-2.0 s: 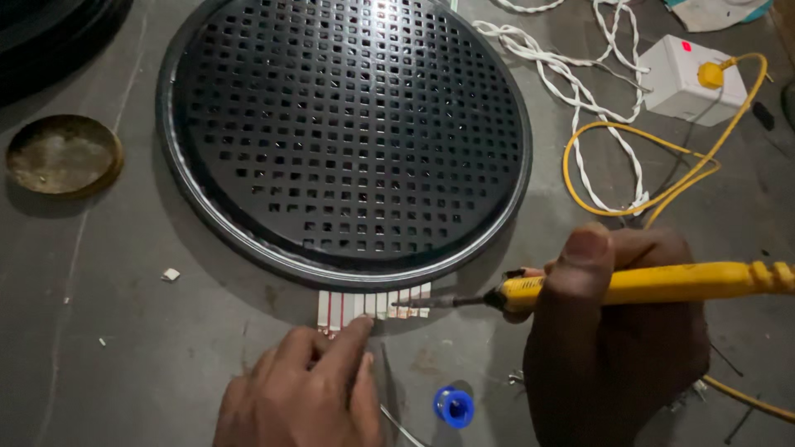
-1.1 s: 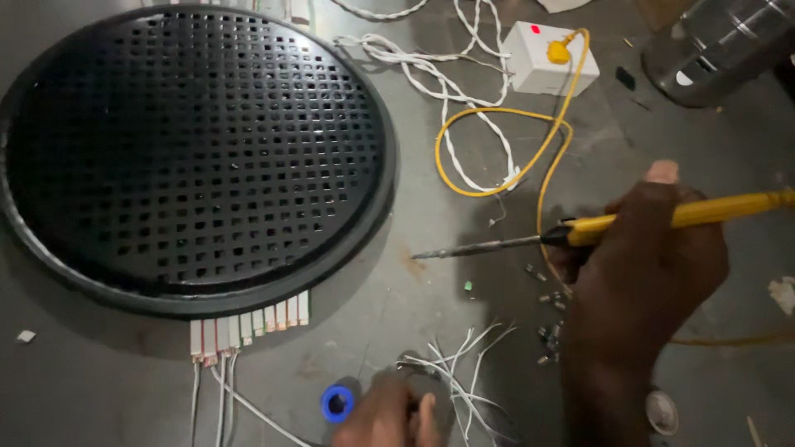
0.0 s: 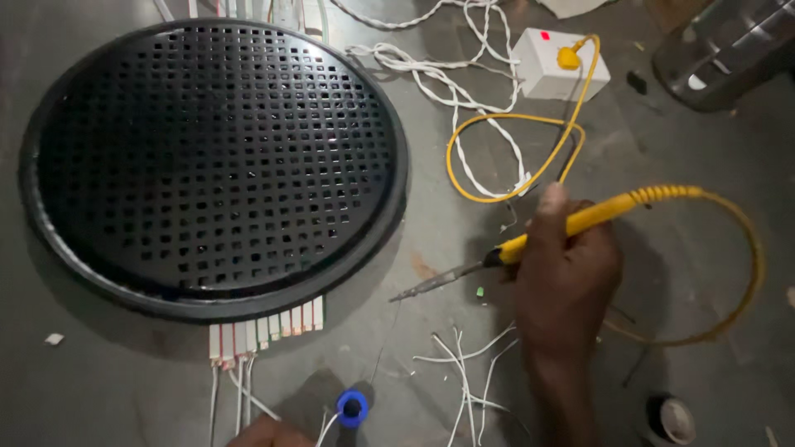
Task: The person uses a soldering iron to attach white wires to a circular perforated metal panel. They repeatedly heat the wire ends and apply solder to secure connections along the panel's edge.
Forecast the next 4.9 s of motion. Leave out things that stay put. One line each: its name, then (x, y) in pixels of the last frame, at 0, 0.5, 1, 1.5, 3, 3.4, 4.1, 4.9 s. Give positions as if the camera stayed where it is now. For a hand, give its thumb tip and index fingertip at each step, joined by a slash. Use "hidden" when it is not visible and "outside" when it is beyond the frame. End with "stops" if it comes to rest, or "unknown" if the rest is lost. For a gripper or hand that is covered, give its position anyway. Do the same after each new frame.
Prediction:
yellow soldering iron: (534, 243) (536, 243) (531, 244) (545, 239) (456, 255) (440, 260) stops
short white wire: (324, 431) (315, 422) (305, 414) (297, 406) (250, 389) (253, 390) (255, 393) (286, 370)
right hand: (556, 191)/(535, 232) (567, 199)/(543, 240) (556, 198)/(543, 237) (572, 195)/(558, 221) (477, 191)/(465, 234) (453, 193)/(447, 238) (451, 197)/(444, 239) (449, 198)/(443, 238)

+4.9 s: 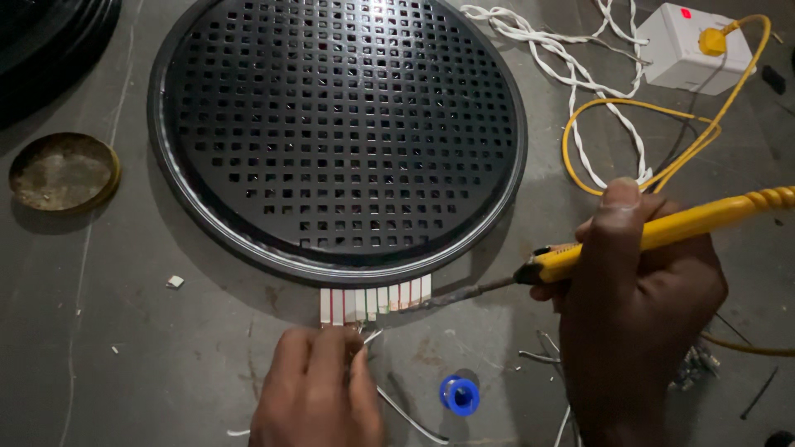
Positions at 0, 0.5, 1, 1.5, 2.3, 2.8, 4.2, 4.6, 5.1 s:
yellow soldering iron: (581, 257) (550, 263) (548, 262) (544, 262) outside (479, 312) (653, 254) (649, 242) (669, 271)
short white wire: (366, 341) (368, 330) (373, 328) (374, 329) (378, 323) (376, 324) (359, 335) (362, 342) (366, 341)
left hand: (359, 368)/(355, 339) (365, 363)/(360, 352) (365, 365)/(366, 346) (369, 358)/(366, 333) (371, 333)/(356, 344) (360, 329)/(343, 330) (352, 335)/(344, 335) (348, 354)/(352, 347) (350, 359)/(350, 360)
right hand: (621, 184)/(590, 229) (582, 195)/(558, 233) (577, 198)/(559, 231) (573, 198)/(555, 238) (665, 273)/(653, 250) (408, 310)/(408, 299) (645, 232)/(594, 197) (781, 248)/(636, 237) outside/(655, 267)

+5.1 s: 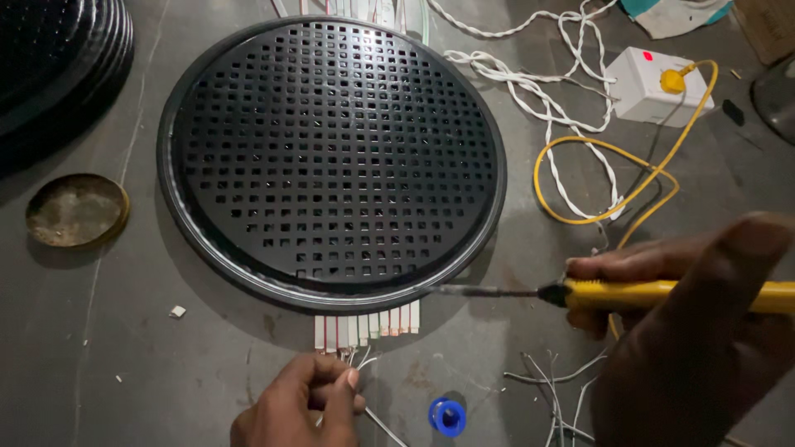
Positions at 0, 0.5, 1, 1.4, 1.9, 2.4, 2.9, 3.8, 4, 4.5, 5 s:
yellow soldering iron: (627, 296) (559, 318) (525, 318) (509, 318) (503, 318) (512, 318) (506, 318) (509, 318) (516, 317) (542, 312) (561, 306)
short white wire: (360, 365) (363, 359) (364, 357) (365, 356) (365, 357) (366, 357) (366, 356) (366, 356) (366, 356) (368, 355) (343, 380)
left hand: (345, 383)/(345, 385) (354, 357)/(345, 382) (352, 357)/(352, 382) (355, 358)/(356, 379) (354, 360)/(352, 383) (354, 358)/(353, 380) (353, 358)/(351, 381) (354, 356)/(354, 381) (354, 359)/(353, 385) (354, 361)/(348, 378) (362, 371)/(355, 368)
right hand: (756, 249)/(619, 291) (666, 246)/(558, 301) (598, 255)/(518, 299) (566, 256)/(500, 297) (551, 259)/(493, 293) (573, 260)/(503, 300) (559, 256)/(496, 296) (571, 256)/(503, 296) (582, 253)/(513, 297) (624, 241)/(537, 294) (652, 225)/(547, 291)

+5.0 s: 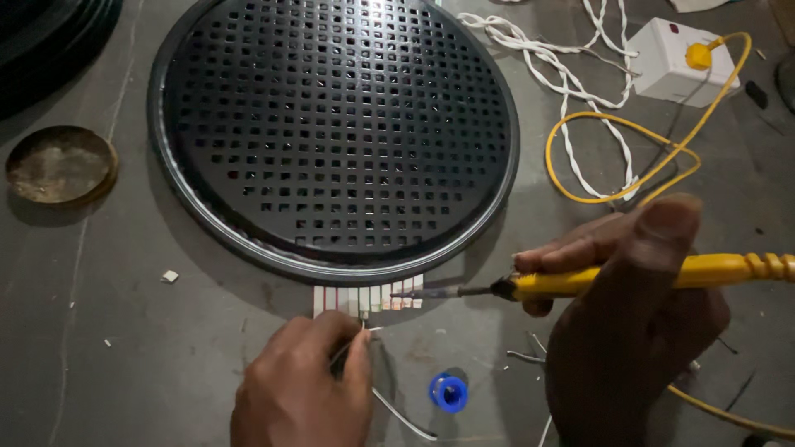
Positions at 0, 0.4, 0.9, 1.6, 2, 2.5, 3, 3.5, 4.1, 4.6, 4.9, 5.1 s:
yellow soldering iron: (578, 283) (576, 282) (576, 281) (577, 280) (576, 279) (573, 279) (581, 276) (602, 268) (599, 268) (596, 269) (592, 270) (597, 275)
short white wire: (340, 354) (339, 357) (343, 349) (372, 328) (354, 339) (338, 349) (342, 347) (343, 338) (364, 331) (339, 350) (345, 346) (347, 346)
left hand: (361, 346)/(353, 343) (357, 346)/(347, 351) (356, 349)/(347, 336) (363, 346)/(355, 325) (363, 350)/(354, 335) (353, 342)/(345, 344) (357, 342)/(344, 329) (355, 347)/(347, 313) (357, 347)/(349, 328) (355, 345)/(348, 336) (357, 345)/(346, 346) (358, 346)/(346, 348)
right hand: (691, 195)/(560, 267) (676, 206)/(555, 269) (679, 191)/(553, 266) (672, 194)/(553, 262) (669, 193)/(549, 265) (663, 197)/(549, 264) (684, 198)/(563, 257) (717, 178)/(575, 249) (714, 183)/(574, 260) (695, 184)/(580, 258) (681, 203)/(585, 250) (701, 219)/(594, 251)

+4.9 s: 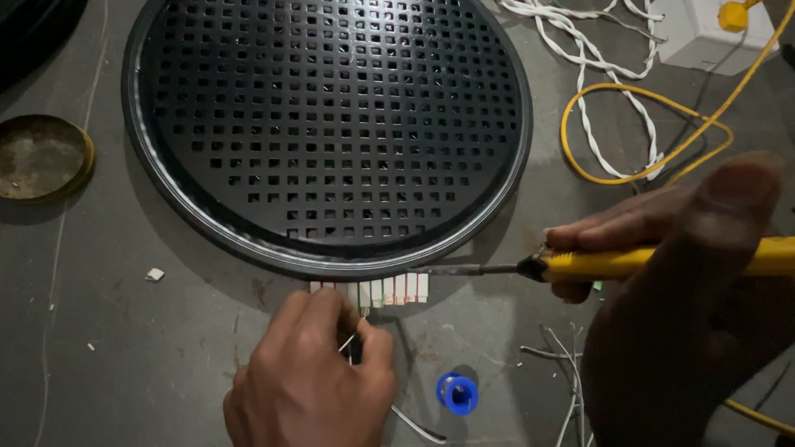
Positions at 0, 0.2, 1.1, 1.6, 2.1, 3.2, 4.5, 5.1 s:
yellow soldering iron: (619, 264) (623, 269) (726, 261) (706, 253) (706, 254) (543, 294) (552, 286) (566, 282)
short white wire: (347, 343) (349, 343) (362, 341) (360, 340) (361, 340) (334, 340) stops
right hand: (738, 186)/(609, 240) (757, 204)/(619, 240) outside/(723, 253) outside/(686, 248) outside/(696, 251) (629, 220)/(531, 271) (647, 204)/(542, 267) (667, 195)/(568, 244)

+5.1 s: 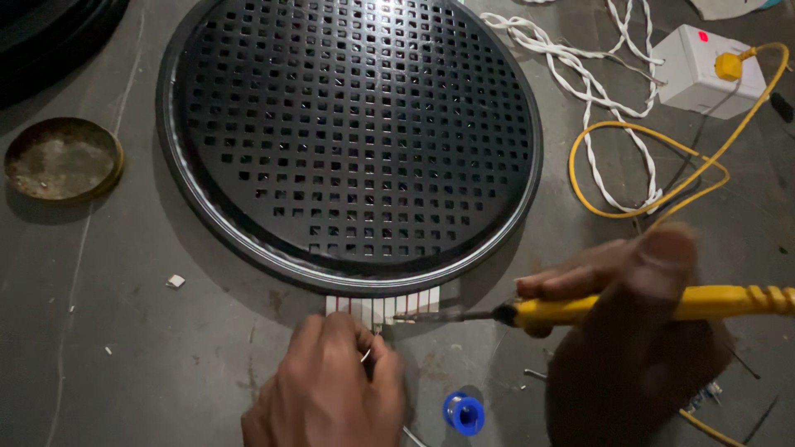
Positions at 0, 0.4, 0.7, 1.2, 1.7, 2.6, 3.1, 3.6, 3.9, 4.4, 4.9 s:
yellow soldering iron: (581, 310) (608, 304) (622, 302) outside outside outside (755, 343) (583, 284) (575, 288) (590, 282) (584, 277)
short white wire: (365, 356) (362, 389) (372, 386) (365, 372) (365, 372) (365, 372) hidden hidden hidden hidden hidden
short white wire: hidden hidden hidden hidden (513, 369) (581, 409) (383, 351) (403, 354) (401, 356) (412, 338) (396, 326)
left hand: (372, 357)/(358, 354) (371, 388)/(361, 386) (367, 406)/(355, 409) (469, 432)/(452, 428) (531, 395)/(513, 391) (576, 412)/(557, 404) (391, 361)/(362, 344) (397, 375)/(387, 346) (393, 369)/(378, 339) (410, 368)/(396, 334) (390, 353)/(381, 347)
right hand: (683, 236)/(581, 273) (727, 231)/(588, 292) (748, 241)/(611, 297) outside outside outside (636, 291)/(613, 267) (487, 361)/(470, 328) (486, 372)/(451, 337) (453, 348)/(468, 319) (481, 340)/(474, 312)

